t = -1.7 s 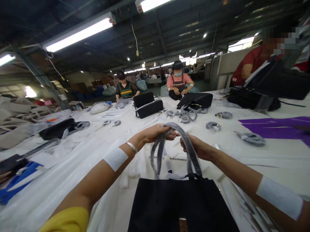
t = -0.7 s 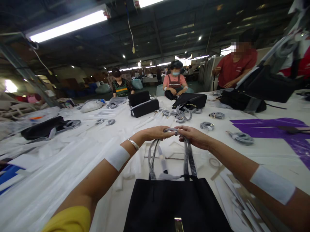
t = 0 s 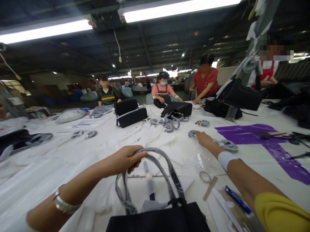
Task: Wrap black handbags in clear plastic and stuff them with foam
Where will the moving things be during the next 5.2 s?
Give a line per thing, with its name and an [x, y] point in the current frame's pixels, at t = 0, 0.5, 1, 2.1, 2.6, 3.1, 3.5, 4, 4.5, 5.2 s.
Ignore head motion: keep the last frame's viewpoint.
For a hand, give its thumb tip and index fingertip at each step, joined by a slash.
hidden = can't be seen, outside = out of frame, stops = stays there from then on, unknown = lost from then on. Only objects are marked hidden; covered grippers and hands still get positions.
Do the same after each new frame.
black handbag with gold clasp: [157, 220] [157, 226] outside hidden hidden outside outside hidden hidden hidden
coiled plastic-wrapped strap: [194, 134] [196, 132] outside outside outside outside outside outside outside outside
brown and white paper strip: hidden hidden hidden hidden hidden hidden [217, 207] outside outside outside
left hand: [150, 152]/[142, 162] [144, 142]/[140, 155] [147, 166]/[146, 171] outside/[150, 207] outside/[147, 224] outside/[139, 209] outside/[139, 217] outside/[145, 224] outside outside/[129, 209]
right hand: [196, 139]/[195, 135] [196, 138]/[197, 135] outside/[160, 222] outside/[145, 227] outside/[177, 223] [209, 221]/[211, 213] [220, 218]/[218, 216] outside outside outside

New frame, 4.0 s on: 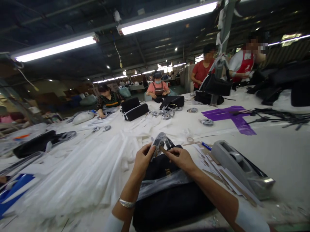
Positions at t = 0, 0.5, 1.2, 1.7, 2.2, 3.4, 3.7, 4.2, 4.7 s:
coiled plastic-wrapped strap: [158, 146] [162, 147] [164, 148] [160, 150] [163, 153] stops
brown and white paper strip: [164, 151] [158, 148] [157, 150] [159, 155] [159, 161] [160, 161] [160, 158] [162, 161] [162, 161]
left hand: [155, 146]/[156, 143] [159, 152]/[160, 147] [160, 155]/[149, 141] [157, 156]/[157, 150] [160, 161]/[159, 155] [161, 163]/[161, 154] [160, 163]/[160, 154] [159, 166]/[163, 159] [161, 167]/[163, 158]
right hand: [165, 153]/[166, 155] [162, 153]/[161, 151] [162, 152]/[158, 151] [166, 160]/[163, 155] [162, 161]/[160, 156] [162, 160]/[163, 157] [162, 158]/[162, 159] stops

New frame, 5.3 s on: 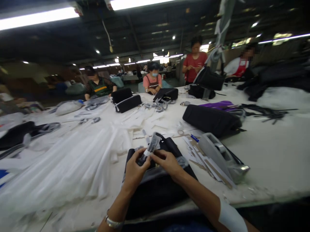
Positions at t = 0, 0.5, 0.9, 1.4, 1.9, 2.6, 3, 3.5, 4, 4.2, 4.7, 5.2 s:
coiled plastic-wrapped strap: [152, 146] [147, 146] [148, 146] [150, 146] [155, 145] [156, 150] [153, 154] [148, 152] [149, 130] stops
brown and white paper strip: [148, 153] [143, 148] [144, 149] [147, 148] [151, 149] [151, 156] [148, 161] [146, 154] [146, 125] [149, 126] stops
piece of clear tape: hidden hidden [246, 168] [225, 180] [151, 151] hidden hidden hidden hidden hidden hidden hidden
left hand: [150, 156]/[148, 149] [147, 150]/[141, 144] [148, 150]/[142, 145] [148, 151]/[143, 146] [151, 153]/[148, 147] [150, 162]/[146, 157] [147, 165]/[141, 160] [145, 155]/[142, 151] [146, 125]/[147, 122] [145, 116]/[146, 111] [137, 175]/[133, 163] [150, 154]/[150, 149]
right hand: [152, 155]/[150, 151] [235, 158]/[233, 161] [256, 164]/[248, 165] [228, 182]/[226, 185] [153, 151]/[153, 156] [155, 155]/[153, 154] [154, 156]/[150, 159] [151, 158]/[147, 152] [162, 157]/[156, 156] [167, 156]/[161, 153] [178, 165]/[176, 154] [155, 146]/[152, 146]

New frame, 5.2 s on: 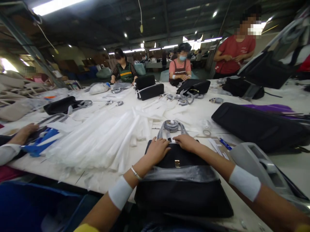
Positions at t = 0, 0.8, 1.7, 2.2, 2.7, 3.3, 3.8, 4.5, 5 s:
black handbag with gold clasp: [178, 177] [177, 168] [177, 168] [176, 162] [177, 161] [177, 159] [177, 161] [178, 163] [179, 171]
left hand: [170, 149]/[171, 144] [173, 151]/[172, 149] [167, 143]/[168, 146] [172, 125]/[175, 126] [178, 130]/[181, 134] [173, 120]/[177, 122] [174, 127]/[178, 129] [176, 143]/[176, 145] [174, 145]/[179, 145]
right hand: [176, 142]/[172, 141] [168, 135]/[171, 138] [168, 137]/[169, 136] [171, 138]/[172, 137] [177, 124]/[175, 126] [172, 133]/[168, 134] [177, 129]/[175, 129] [183, 116]/[180, 117] [183, 149]/[180, 148]

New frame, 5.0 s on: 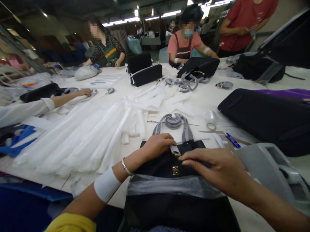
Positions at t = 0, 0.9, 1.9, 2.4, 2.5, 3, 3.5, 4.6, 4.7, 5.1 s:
left hand: [172, 146]/[178, 147] [175, 193]/[169, 178] [173, 182]/[173, 178] [165, 179]/[168, 173] [161, 177]/[166, 172] [156, 186]/[162, 174] [118, 152]/[124, 147] [122, 144]/[121, 146] [121, 139]/[119, 143] [140, 129]/[139, 132]
right hand: [184, 163]/[179, 160] [178, 188]/[174, 188] [177, 173]/[174, 180] [189, 183]/[174, 177] [192, 181]/[174, 176] [170, 165]/[159, 156] [146, 146]/[141, 143] [142, 158]/[135, 156] [143, 157]/[136, 154] [149, 150]/[146, 135]

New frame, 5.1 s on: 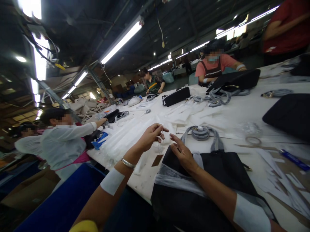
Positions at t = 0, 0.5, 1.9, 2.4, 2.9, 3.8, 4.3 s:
black handbag with gold clasp: [203, 191] [203, 191] [201, 181] stops
brown hang tag with string: [157, 160] [170, 153] hidden hidden hidden hidden hidden
left hand: [164, 125]/[164, 130] [167, 119]/[167, 124] [188, 141]/[190, 141] [188, 136]/[189, 134] [182, 134]/[184, 133] [180, 131]/[181, 128] [183, 139]/[184, 130]
right hand: [171, 145]/[170, 135] [175, 141]/[171, 143] [194, 134]/[192, 137] [189, 135]/[187, 137] unknown

